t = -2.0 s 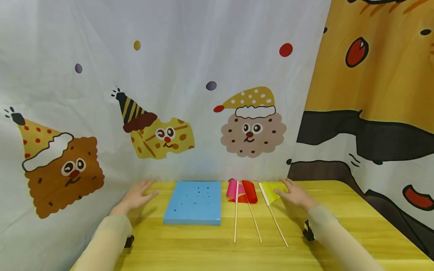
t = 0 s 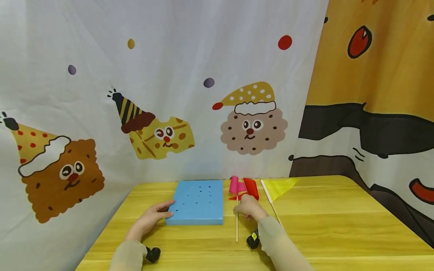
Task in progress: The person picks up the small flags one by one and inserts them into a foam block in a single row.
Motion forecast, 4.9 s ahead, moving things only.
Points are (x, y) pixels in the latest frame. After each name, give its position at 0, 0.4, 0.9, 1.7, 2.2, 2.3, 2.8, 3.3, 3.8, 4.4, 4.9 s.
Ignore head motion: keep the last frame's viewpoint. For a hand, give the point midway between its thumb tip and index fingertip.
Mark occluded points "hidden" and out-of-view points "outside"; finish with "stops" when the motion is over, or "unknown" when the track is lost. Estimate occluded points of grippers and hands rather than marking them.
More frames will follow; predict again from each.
pink flag on a stick: (237, 199) (238, 199) (239, 194) (235, 182) (225, 168) (221, 165) (211, 150) (202, 147) (194, 145) (192, 150) (189, 153)
right hand: (239, 212) (242, 209) (240, 203) (235, 189) (225, 178) (222, 176) (210, 163) (200, 158) (193, 156) (190, 161) (189, 164)

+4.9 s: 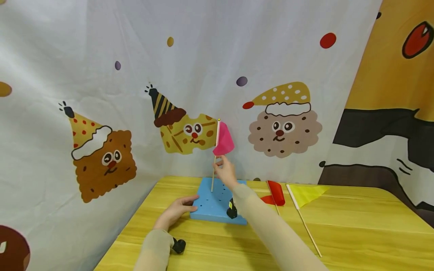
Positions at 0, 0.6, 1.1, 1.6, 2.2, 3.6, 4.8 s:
red flag on a stick: (275, 201) (275, 201) (275, 201) (275, 201) (275, 201) (289, 204) (289, 197)
right hand: (215, 161) (213, 165) (210, 168) (223, 174) (279, 197) (286, 216) (279, 201)

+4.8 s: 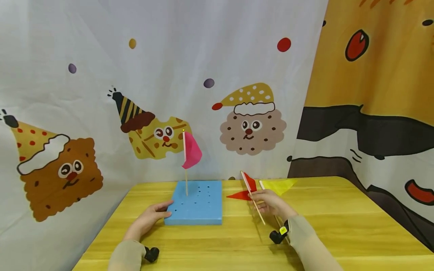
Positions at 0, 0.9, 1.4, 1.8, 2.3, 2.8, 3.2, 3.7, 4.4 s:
red flag on a stick: (250, 193) (253, 178) (251, 158) (239, 147) (219, 146) (207, 151) (203, 153) (201, 154) (200, 157)
right hand: (251, 197) (253, 184) (248, 167) (234, 160) (213, 161) (203, 166) (199, 167) (198, 168) (198, 172)

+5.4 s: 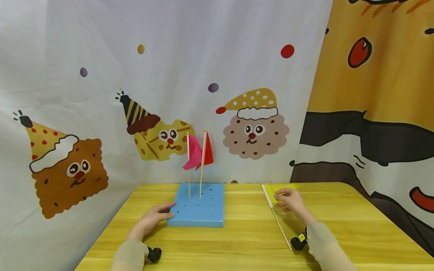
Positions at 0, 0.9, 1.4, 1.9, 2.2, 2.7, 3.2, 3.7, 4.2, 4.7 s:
yellow flag on a stick: (272, 205) (273, 202) (275, 201) (276, 203) (274, 202) (274, 202) (275, 187) (263, 172) (250, 167) (240, 157)
right hand: (276, 195) (278, 219) (280, 217) (277, 212) (274, 205) (272, 203) (272, 190) (262, 179) (248, 174) (236, 167)

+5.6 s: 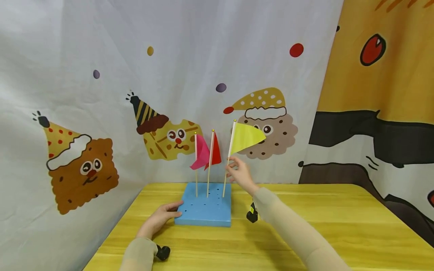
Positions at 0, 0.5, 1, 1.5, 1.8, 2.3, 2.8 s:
yellow flag on a stick: (230, 154) (223, 155) stops
right hand: (227, 164) (221, 165) (220, 166) (220, 169) (220, 170) (223, 171) (246, 175)

